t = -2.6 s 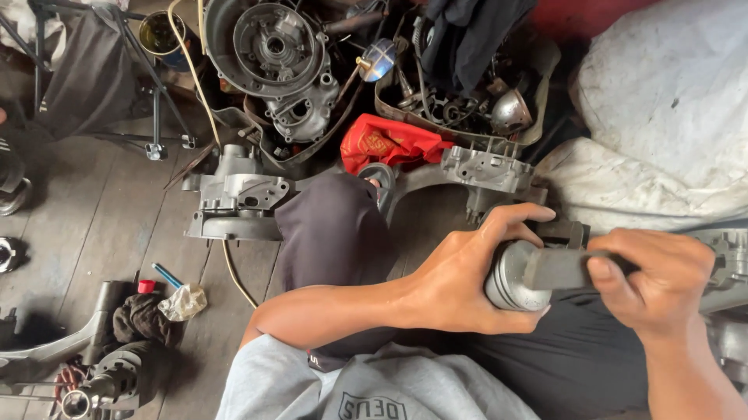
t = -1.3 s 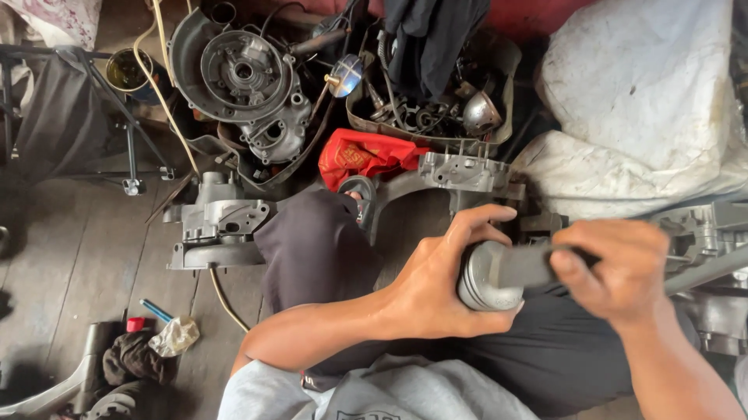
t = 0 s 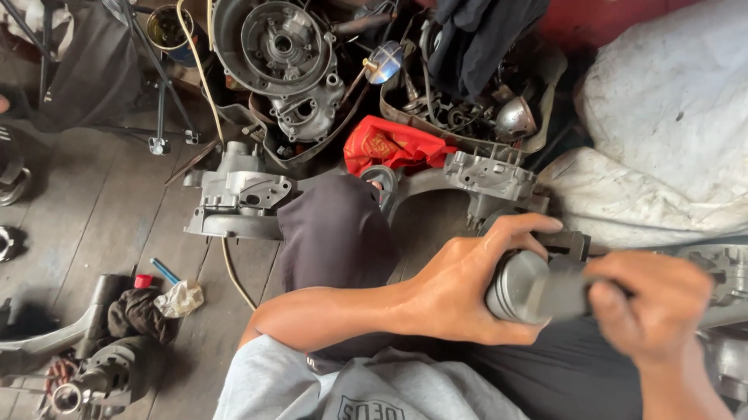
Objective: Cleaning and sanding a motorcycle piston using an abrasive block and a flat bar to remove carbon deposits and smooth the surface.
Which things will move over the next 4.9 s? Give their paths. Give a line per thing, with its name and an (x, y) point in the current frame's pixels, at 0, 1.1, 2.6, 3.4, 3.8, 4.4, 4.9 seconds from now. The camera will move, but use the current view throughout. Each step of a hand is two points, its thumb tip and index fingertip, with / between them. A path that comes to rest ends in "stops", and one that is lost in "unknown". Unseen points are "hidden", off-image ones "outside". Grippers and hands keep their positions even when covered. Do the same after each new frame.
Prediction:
grey metal piston: (518, 287) (519, 340) (610, 260) (570, 257) (566, 260) stops
flat grey abrasive brush: (569, 294) (582, 326) (646, 313) (575, 316) (632, 285) (610, 293) (640, 284)
left hand: (533, 334)/(552, 223) (554, 380)/(549, 263) (652, 326)/(636, 203) (595, 232)/(597, 206) (594, 235)/(596, 208) (590, 227)/(590, 200) (591, 232)/(591, 202)
right hand: (593, 297)/(582, 287) (619, 319)/(593, 303) (705, 295)/(655, 285) (619, 307)/(620, 291) (653, 289)/(647, 279) (638, 288)/(633, 286) (666, 286)/(661, 279)

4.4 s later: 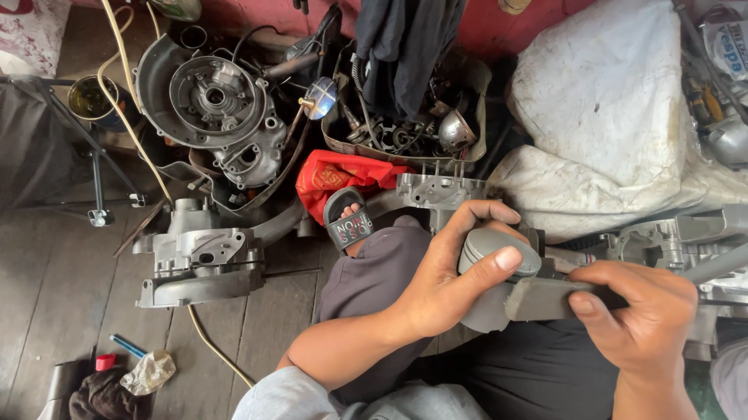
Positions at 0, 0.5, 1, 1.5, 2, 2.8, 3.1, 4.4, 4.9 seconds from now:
flat grey abrasive brush: (555, 300) (580, 286) (566, 297) (566, 295) (561, 301) (557, 305) (570, 291) (562, 303) (547, 313)
right hand: (575, 294)/(576, 288) (600, 287)/(599, 276) (590, 289)/(590, 282) (591, 289)/(590, 283) (585, 296)/(582, 288) (580, 301)/(582, 288) (586, 300)/(582, 284) (580, 303)/(583, 286) (578, 302)/(577, 291)

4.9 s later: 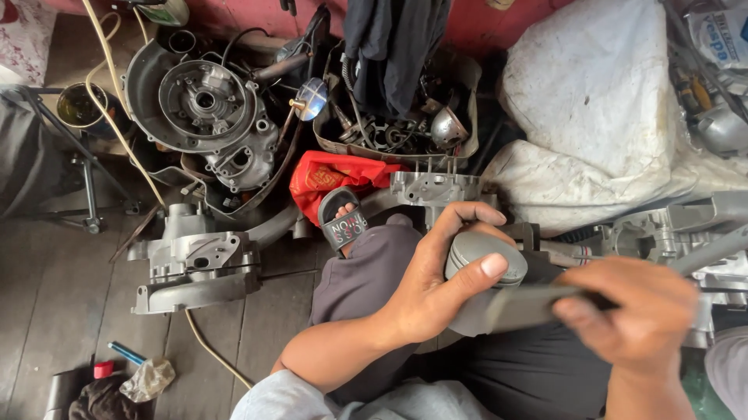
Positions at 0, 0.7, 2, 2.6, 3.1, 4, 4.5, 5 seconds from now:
grey metal piston: (483, 281) (484, 282) (480, 278) (433, 210) (437, 64) (433, 97) (449, 295) (473, 392)
flat grey abrasive brush: (538, 307) (526, 321) (537, 306) (490, 245) (483, 133) (489, 156) (518, 236) (553, 331)
left hand: (498, 259)/(500, 223) (500, 263)/(499, 226) (496, 259)/(494, 220) (453, 180)/(448, 166) (459, 28)/(454, 35) (453, 65)/(448, 60) (463, 261)/(452, 218) (479, 362)/(471, 301)
right hand: (567, 294)/(567, 284) (555, 308)/(558, 295) (557, 299)/(562, 294) (512, 227)/(513, 228) (504, 109)/(504, 131) (519, 139)/(516, 154) unknown

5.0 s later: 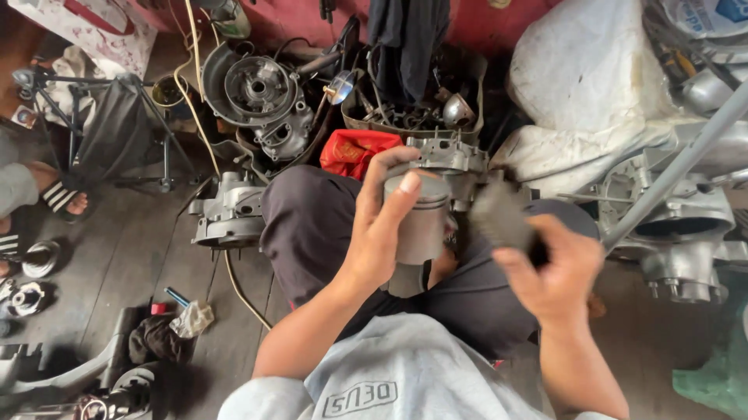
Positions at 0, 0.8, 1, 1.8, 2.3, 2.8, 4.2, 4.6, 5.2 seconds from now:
grey metal piston: (417, 217) (432, 167) (437, 127) (419, 68) (421, 96) (446, 140) (453, 112) (466, 109) (463, 144)
flat grey abrasive brush: (505, 222) (514, 199) (495, 206) (471, 93) (467, 134) (478, 168) (542, 163) (580, 132) (527, 132)
left hand: (414, 177)/(420, 158) (439, 130)/(450, 104) (448, 91)/(458, 60) (434, 71)/(404, 37) (415, 70)/(416, 61) (447, 101)/(454, 104) (470, 115)/(449, 78) (484, 111)/(461, 72) (465, 103)/(479, 108)
right hand: (505, 258)/(513, 239) (502, 227)/(530, 207) (503, 215)/(526, 177) (468, 90)/(461, 149) (474, 141)/(474, 143) (484, 174)/(494, 149) (547, 176)/(521, 172) (547, 167)/(545, 168) (524, 148)/(536, 122)

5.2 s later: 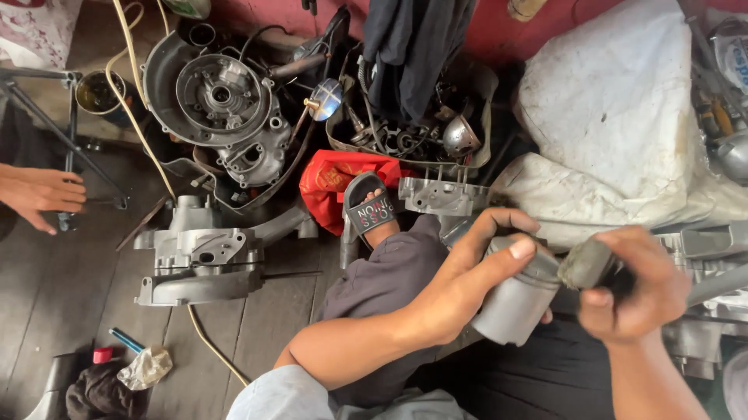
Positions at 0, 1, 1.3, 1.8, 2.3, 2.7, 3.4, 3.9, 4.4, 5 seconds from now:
grey metal piston: (515, 292) (535, 309) (540, 314) (538, 325) (530, 332) (528, 330) (530, 331) (532, 328) (530, 330) (528, 341)
flat grey abrasive brush: (590, 264) (616, 284) (621, 283) (611, 305) (596, 322) (590, 328) (606, 310) (590, 327) (612, 301) (631, 307)
left hand: (528, 245)/(534, 232) (551, 264)/(549, 261) (548, 278)/(541, 256) (554, 292)/(541, 274) (553, 303)/(537, 278) (550, 307)/(535, 276) (552, 309)/(533, 277) (556, 305)/(537, 279) (552, 307)/(533, 277) (551, 312)/(538, 286)
right hand: (592, 298)/(598, 243) (576, 280)/(582, 269) (591, 272)/(608, 269) (592, 290)/(612, 283) (580, 306)/(601, 305) (574, 320)/(590, 317) (591, 301)/(611, 304) (567, 330)/(596, 331) (600, 283)/(599, 300) (617, 302)/(621, 308)

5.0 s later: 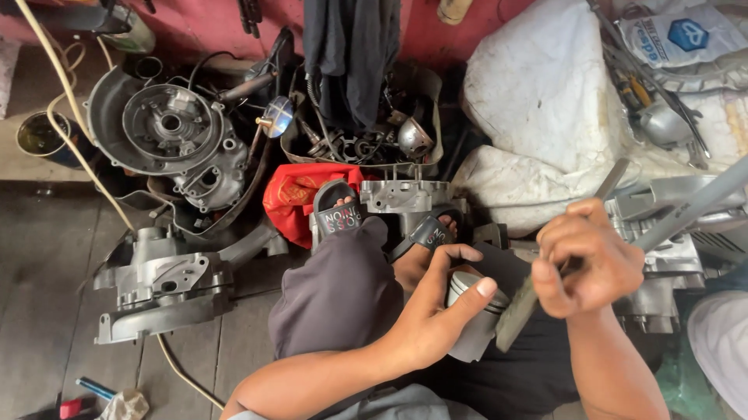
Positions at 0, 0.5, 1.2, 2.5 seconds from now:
grey metal piston: (473, 315) (465, 306) (459, 305) (448, 308)
flat grey abrasive brush: (552, 266) (517, 294) (522, 278) (518, 262)
left hand: (487, 282)/(479, 263) (481, 279)/(470, 256) (476, 285)/(461, 256) (461, 283)/(457, 260)
right hand: (537, 262)/(547, 270) (495, 300)/(515, 300) (504, 271)/(530, 281) (494, 258)/(507, 265)

